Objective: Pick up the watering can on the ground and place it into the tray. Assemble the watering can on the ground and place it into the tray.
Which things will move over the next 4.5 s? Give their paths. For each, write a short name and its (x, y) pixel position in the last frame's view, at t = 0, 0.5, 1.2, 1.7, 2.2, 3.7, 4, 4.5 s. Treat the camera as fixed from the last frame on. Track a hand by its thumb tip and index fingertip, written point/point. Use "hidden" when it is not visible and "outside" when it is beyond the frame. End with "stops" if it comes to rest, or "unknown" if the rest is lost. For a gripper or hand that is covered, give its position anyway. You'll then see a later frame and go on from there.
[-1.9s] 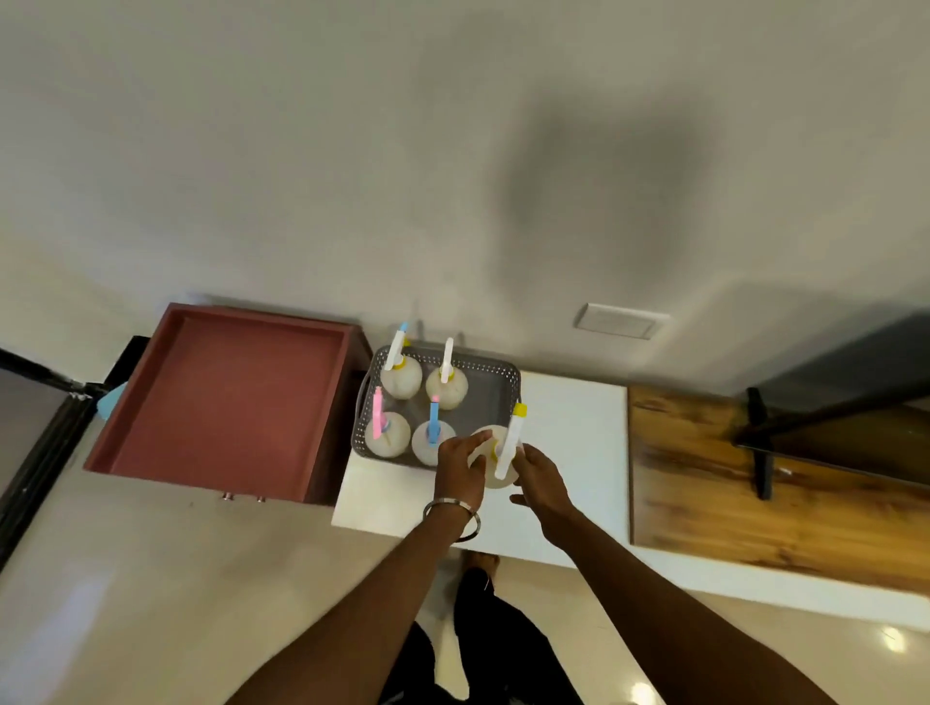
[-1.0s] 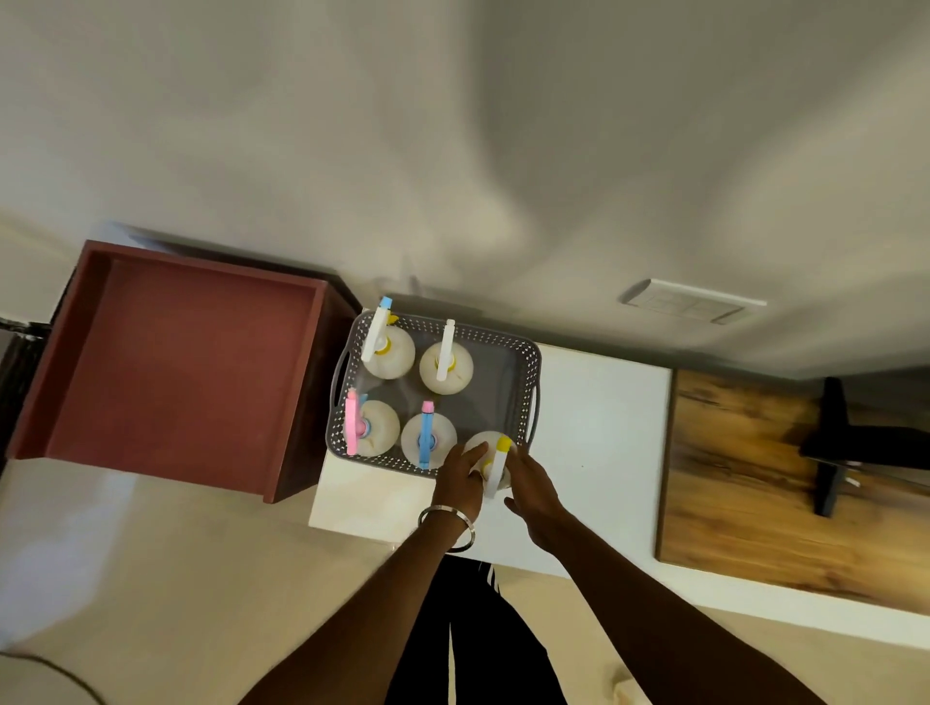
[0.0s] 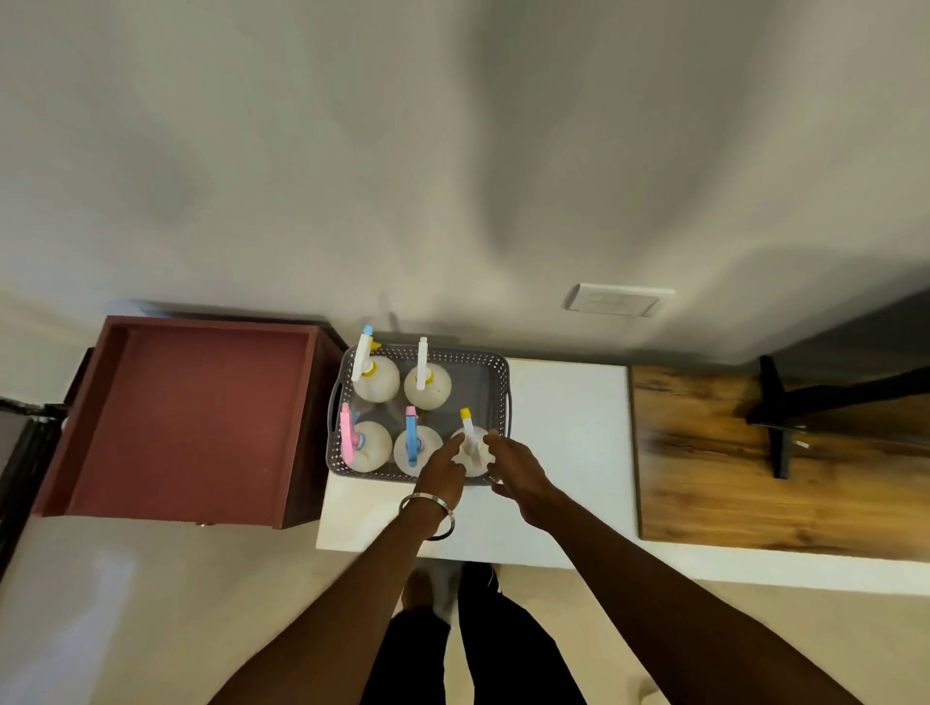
left hand: (460, 460)/(467, 442) (481, 575)/(465, 525) outside outside outside outside outside outside
right hand: (491, 435)/(478, 447) (502, 578)/(518, 554) outside outside outside outside outside outside

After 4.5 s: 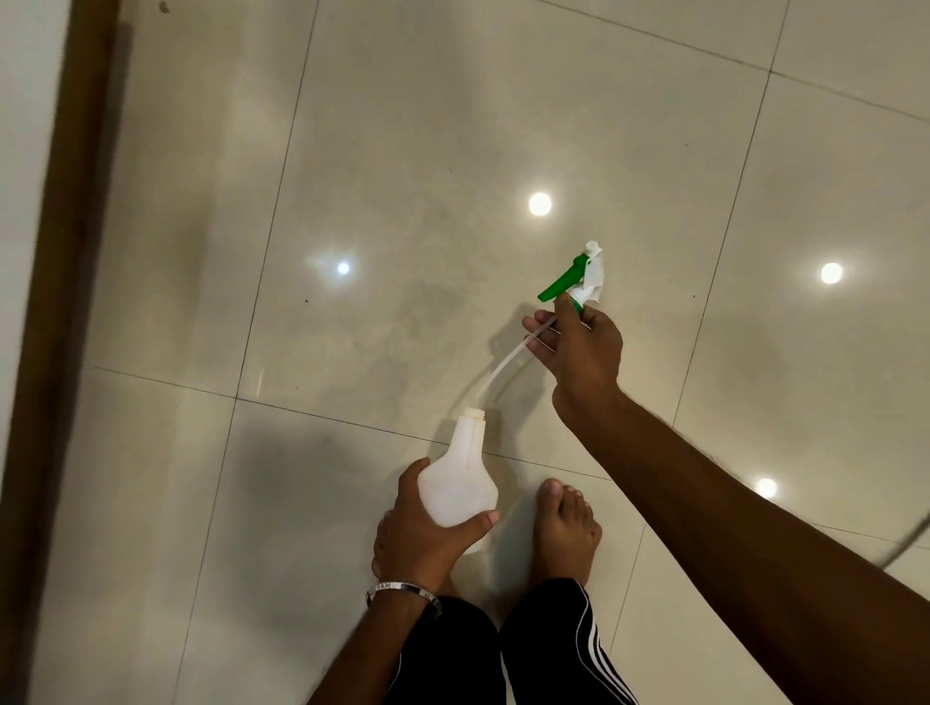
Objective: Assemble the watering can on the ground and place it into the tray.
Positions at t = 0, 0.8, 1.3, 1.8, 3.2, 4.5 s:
white plastic bottle body: (458, 484) (464, 459) (478, 447) (478, 445) (469, 463) (438, 386)
green and white spray head: (580, 278) (565, 258) (580, 247) (595, 240) (503, 341) (560, 195)
left hand: (500, 517)/(433, 460) (508, 485)/(441, 431) (519, 483)/(464, 416) (522, 480)/(458, 414) (516, 518)/(445, 426) (407, 459)/(324, 393)
right hand: (561, 299)/(557, 300) (551, 280)/(549, 285) (568, 270)/(566, 272) (578, 265)/(586, 265) (498, 365)/(478, 361) (524, 248)/(501, 264)

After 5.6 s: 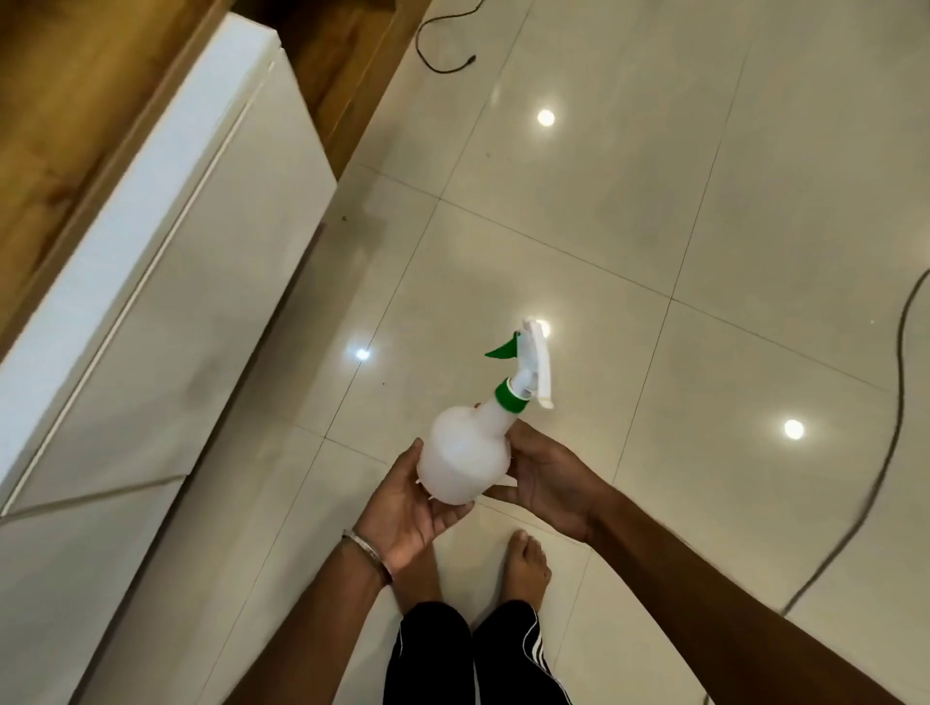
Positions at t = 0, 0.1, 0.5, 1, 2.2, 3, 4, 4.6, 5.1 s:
white plastic bottle body: (465, 452) (456, 457) (350, 453) outside hidden outside outside outside outside
green and white spray head: (526, 366) (500, 376) (336, 377) outside hidden hidden outside outside outside
left hand: (424, 442)/(455, 452) (410, 449)/(430, 454) (247, 450)/(290, 444) outside unknown
right hand: (501, 420)/(476, 413) (484, 436)/(465, 422) (338, 454)/(334, 418) unknown

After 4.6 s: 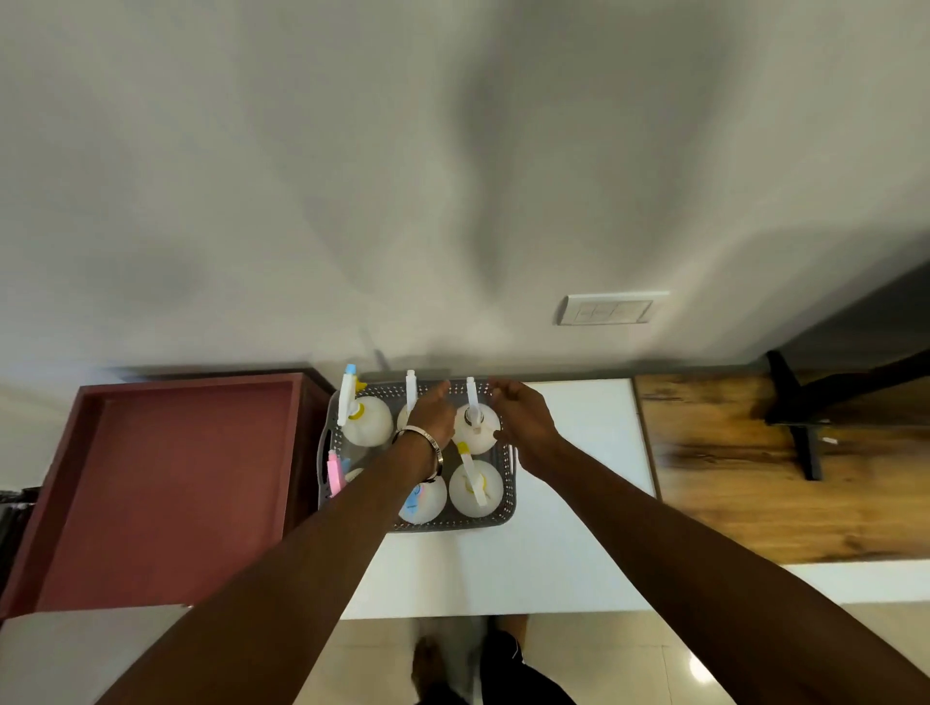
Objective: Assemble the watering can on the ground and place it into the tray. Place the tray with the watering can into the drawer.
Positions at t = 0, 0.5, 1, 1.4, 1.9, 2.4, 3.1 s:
left hand: (447, 408)/(448, 385) (436, 543)/(423, 497) outside outside outside (398, 616)/(438, 614) (415, 588)/(447, 578)
right hand: (496, 396)/(485, 387) (484, 534)/(479, 515) outside outside outside/(540, 703) (553, 609)/(531, 602) (542, 583)/(513, 571)

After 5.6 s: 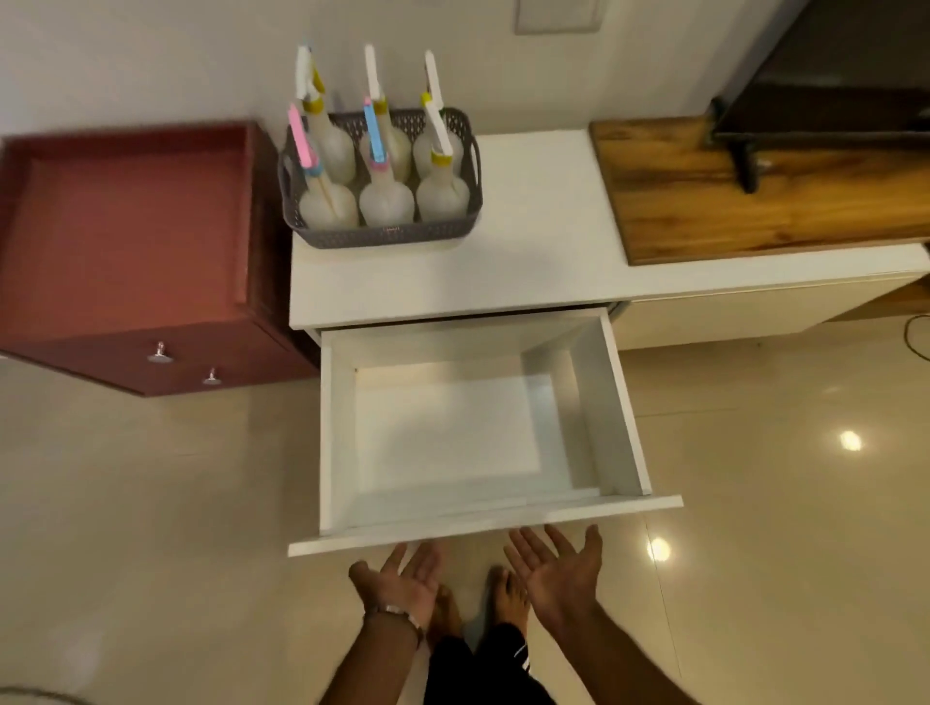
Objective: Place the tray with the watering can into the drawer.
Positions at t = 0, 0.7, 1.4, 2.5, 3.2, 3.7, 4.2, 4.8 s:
gray perforated tray: (381, 180) (381, 180) (381, 180) (382, 172) (388, 187) (407, 236) (466, 323) (484, 399)
left hand: (370, 559)/(413, 546) (381, 522)/(402, 565) (314, 158)/(327, 177) (288, 172)/(301, 176) (290, 196)/(298, 195) (304, 253)/(312, 248) (361, 340)/(360, 335) (381, 416)/(382, 412)
right hand: (583, 525)/(539, 527) (574, 463)/(544, 464) (503, 91)/(489, 138) (470, 150)/(462, 161) (480, 160)/(476, 178) (509, 206)/(497, 223) (577, 295)/(560, 299) (587, 374)/(576, 377)

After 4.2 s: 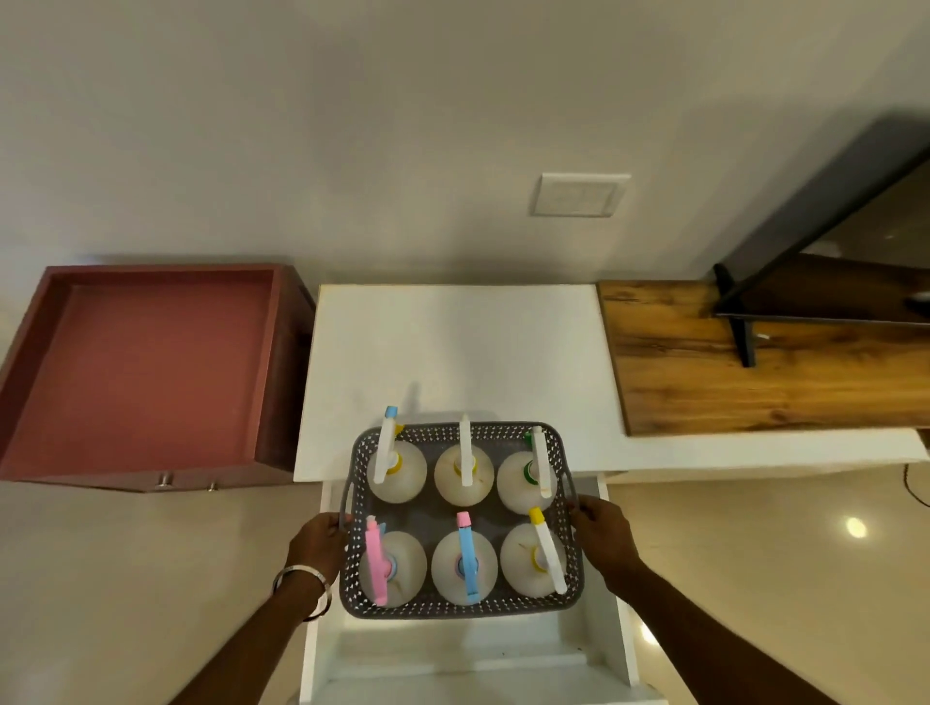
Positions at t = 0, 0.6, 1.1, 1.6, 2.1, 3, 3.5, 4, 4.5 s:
gray perforated tray: (462, 520) (475, 584) (464, 571) stops
white drawer: (472, 625) (472, 625) (472, 625) (472, 625) (472, 625) (472, 625) (472, 625) (470, 582) (468, 571)
left hand: (359, 533)/(358, 528) (371, 594)/(373, 590) (379, 581)/(379, 576) (387, 573)/(388, 571) (387, 575)/(388, 572) (378, 600)/(376, 588) outside outside outside
right hand: (572, 506)/(555, 511) (578, 570)/(567, 574) (551, 561)/(541, 563) (546, 558)/(538, 559) (544, 554)/(539, 552) (559, 575)/(558, 582) outside outside (574, 699)/(540, 698)

